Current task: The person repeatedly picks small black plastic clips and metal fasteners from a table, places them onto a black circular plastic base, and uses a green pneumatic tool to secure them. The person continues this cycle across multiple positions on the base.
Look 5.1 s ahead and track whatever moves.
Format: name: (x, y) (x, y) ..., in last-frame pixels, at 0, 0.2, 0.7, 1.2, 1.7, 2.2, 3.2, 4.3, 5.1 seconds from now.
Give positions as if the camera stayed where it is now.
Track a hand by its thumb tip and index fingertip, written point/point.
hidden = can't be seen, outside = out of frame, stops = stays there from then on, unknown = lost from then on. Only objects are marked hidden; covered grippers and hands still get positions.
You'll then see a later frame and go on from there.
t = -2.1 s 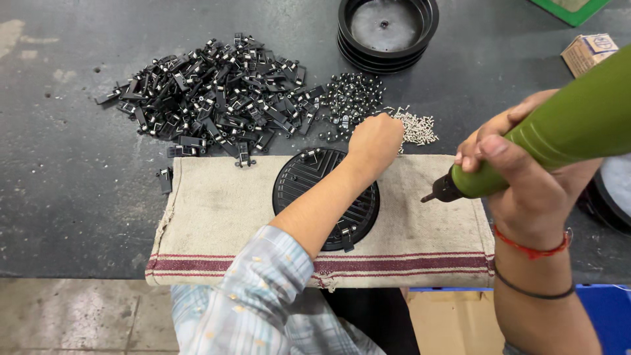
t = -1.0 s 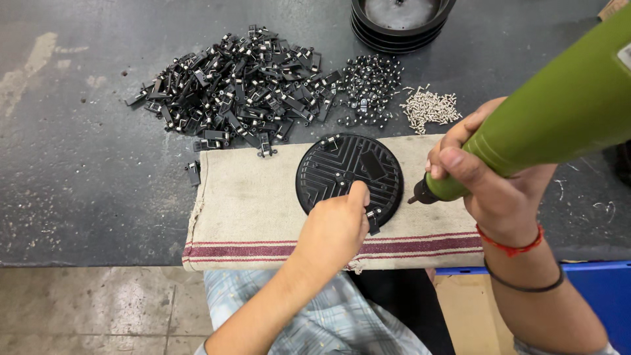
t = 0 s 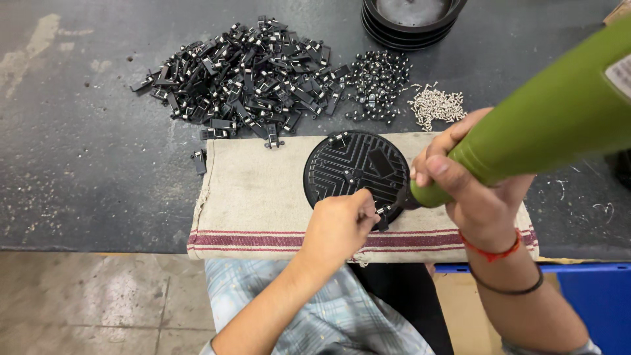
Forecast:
green pneumatic screwdriver: (532, 123) (530, 142) (522, 143) (528, 158) (511, 70) (535, 57) (242, 48) (242, 48) (575, 99)
black round plastic base: (356, 180) (356, 181) (354, 180) (361, 184) (357, 206) (366, 215) outside outside outside
black round plastic base: (413, 6) (413, 6) (413, 6) (413, 6) (413, 6) (413, 6) (413, 6) (347, 182) (366, 210)
left hand: (375, 218)/(367, 212) (381, 227)/(368, 194) (382, 223)/(359, 183) (384, 233)/(363, 178) (388, 275)/(383, 223) (391, 281)/(400, 249) (397, 42)/(394, 9) (289, 136)/(307, 136) (371, 230)/(354, 188)
right hand: (434, 159)/(456, 142) (427, 168)/(450, 153) (406, 175)/(432, 157) (392, 190)/(413, 171) (414, 152)/(433, 133) (476, 128)/(498, 96) outside outside (475, 136)/(494, 118)

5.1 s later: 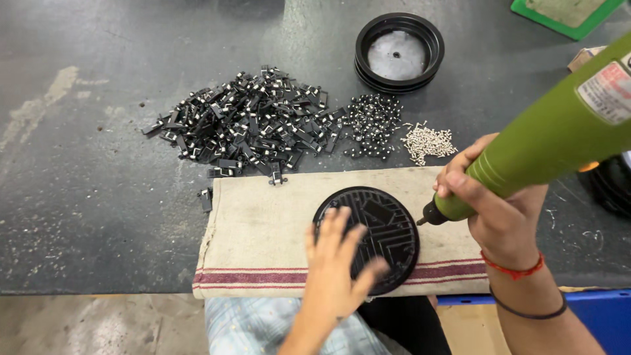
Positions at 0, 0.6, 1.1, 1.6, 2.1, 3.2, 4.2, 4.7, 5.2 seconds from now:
green pneumatic screwdriver: (542, 138) (536, 140) (519, 150) (515, 165) (501, 166) (479, 164) (478, 139) (497, 112) (357, 87)
black round plastic base: (366, 241) (371, 230) (371, 230) (371, 230) (371, 230) (372, 229) (371, 256) (381, 222) (358, 215)
small black and metal fastener: hidden hidden (356, 167) (374, 226) (378, 230) (376, 232) (379, 262) hidden hidden
left hand: (371, 259)/(353, 220) (354, 187)/(357, 182) (352, 171)/(352, 164) (372, 234)/(372, 227) (368, 239)/(371, 233) (347, 223)/(350, 203) (363, 307)/(356, 262) (349, 218)/(350, 197) (315, 208)/(334, 189)
right hand: (457, 175)/(471, 161) (448, 175)/(461, 156) (428, 183)/(442, 166) (431, 189)/(445, 172) (418, 191)/(432, 176) (408, 186)/(424, 174) (445, 154)/(460, 137) (483, 130)/(509, 93) (387, 248)/(369, 218)

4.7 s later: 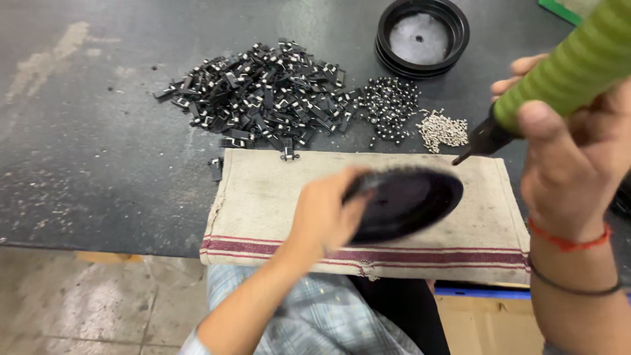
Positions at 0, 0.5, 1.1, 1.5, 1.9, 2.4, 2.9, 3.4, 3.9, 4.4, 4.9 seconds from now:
green pneumatic screwdriver: (562, 81) (412, 46) stops
black round plastic base: (399, 204) (375, 197) (347, 188) (359, 186) stops
black plastic clip with metal loop: (288, 150) (288, 150) (278, 153) (381, 242) (375, 242) (375, 244) (382, 251) (377, 230) (373, 232) (375, 231) (379, 224)
left hand: (369, 197)/(371, 175) (334, 185)/(355, 167) (290, 159)/(283, 154) (371, 245)/(370, 240) (367, 249)/(365, 238) (365, 247)/(366, 249) (368, 247)/(375, 252) (376, 223)/(362, 216) (363, 216)/(362, 208) (372, 215)/(368, 208) (379, 218)/(370, 218)
right hand: (529, 109)/(562, 72) (402, 231)/(389, 199) (361, 236)/(361, 219) (388, 248)/(386, 232) (389, 249)/(390, 239) (388, 241)/(385, 243) (391, 256)/(386, 264) (368, 240)/(389, 246) (371, 239)/(387, 238) (386, 213)/(383, 205) (443, 149)/(441, 142)

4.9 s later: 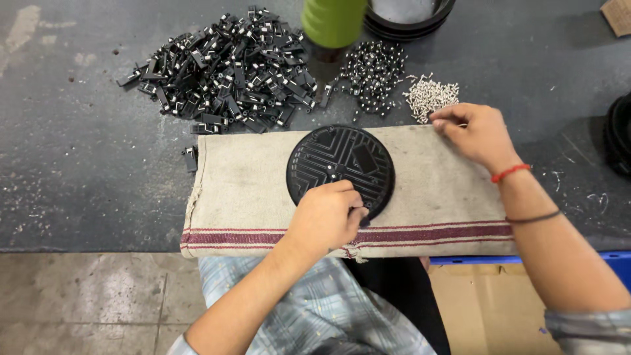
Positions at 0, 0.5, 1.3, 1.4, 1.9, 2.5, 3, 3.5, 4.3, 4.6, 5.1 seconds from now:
green pneumatic screwdriver: (332, 22) (332, 22) (332, 22) (332, 22) (332, 22) (332, 22) (483, 38) (524, 155) (518, 163) (512, 157) (543, 97)
left hand: (365, 213)/(355, 213) (371, 213)/(360, 213) (370, 214)/(360, 214) (370, 214)/(359, 214) (371, 213)/(361, 213) (370, 215)/(361, 213) (373, 214)/(362, 214) (372, 213)/(363, 212) (372, 211)/(364, 210) (373, 210)/(364, 210) (356, 209)/(362, 200)
right hand: (435, 128)/(433, 121) (427, 121)/(431, 114) (428, 123)/(434, 116) (430, 120)/(436, 108) (388, 208)/(382, 201) (385, 206)/(383, 201) (521, 86)/(547, 24) (446, 154)/(472, 140) (431, 161)/(458, 147) (421, 164)/(446, 150) (430, 149)/(450, 131)

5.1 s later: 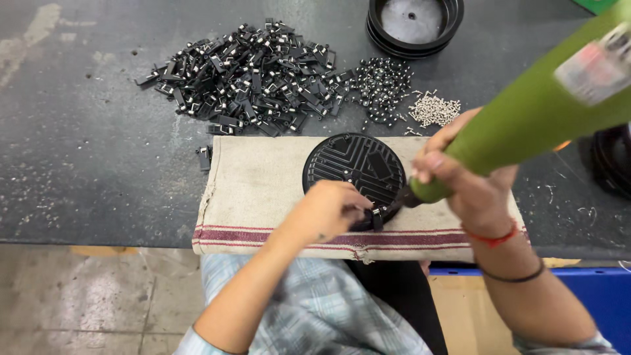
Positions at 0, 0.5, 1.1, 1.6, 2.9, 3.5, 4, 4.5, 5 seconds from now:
green pneumatic screwdriver: (532, 113) (612, 115) (585, 117) (555, 119) (541, 130) (514, 158) (503, 158) (503, 142) (558, 125)
black round plastic base: (354, 182) (354, 182) (354, 182) (354, 182) (354, 182) (357, 180) (354, 180) (356, 181) (367, 212)
small black and metal fastener: (348, 177) (348, 177) (348, 177) (348, 177) (348, 177) (348, 177) (348, 177) (348, 177) (357, 202)
left hand: (361, 210)/(367, 203) (393, 136)/(396, 135) (393, 155)/(393, 150) (361, 219)/(365, 199) (368, 219)/(367, 203) (379, 221)/(371, 187) (378, 223)/(370, 187) (382, 229)/(372, 182) (388, 277)/(383, 246)
right hand: (437, 153)/(456, 137) (594, 112)/(615, 105) (538, 129)/(560, 114) (485, 152)/(504, 132) (466, 160)/(485, 143) (420, 175)/(444, 158) (396, 181)/(419, 161) (396, 175)/(418, 156) (502, 145)/(521, 130)

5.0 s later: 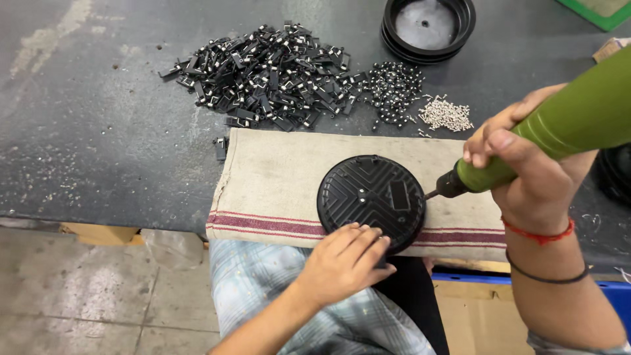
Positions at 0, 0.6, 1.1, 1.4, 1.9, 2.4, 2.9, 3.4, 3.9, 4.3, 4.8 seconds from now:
green pneumatic screwdriver: (557, 128) (588, 71) (505, 76) stops
black round plastic base: (371, 205) (400, 229) (391, 178) (362, 190) (354, 179) stops
black plastic clip with metal loop: hidden (394, 198) (353, 148) (342, 150) (336, 141) stops
black plastic clip with metal loop: hidden hidden hidden hidden (377, 214) (384, 227) (374, 226) (382, 247) (380, 218) (377, 219) hidden
small black and metal fastener: (362, 195) (381, 174) (395, 158) (371, 177) (364, 166) (364, 166) (364, 166) (364, 166) hidden hidden hidden
left hand: (388, 270)/(385, 238) (364, 245)/(382, 226) (321, 108)/(324, 89) (328, 98)/(312, 90) (366, 215)/(372, 199) (375, 228)/(373, 222) (365, 224)/(368, 234) (376, 240)/(379, 246) (379, 210)/(361, 205) (371, 206)/(365, 196) (369, 199)/(373, 192)
right hand: (502, 139)/(520, 126) (549, 139)/(514, 125) (408, 213)/(429, 185) (377, 250)/(378, 213) (393, 229)/(390, 210) (394, 235)/(395, 225) (389, 226)/(383, 225) (393, 249)/(389, 251) (375, 228)/(390, 223) (371, 233)/(387, 227) (374, 236)/(371, 215)

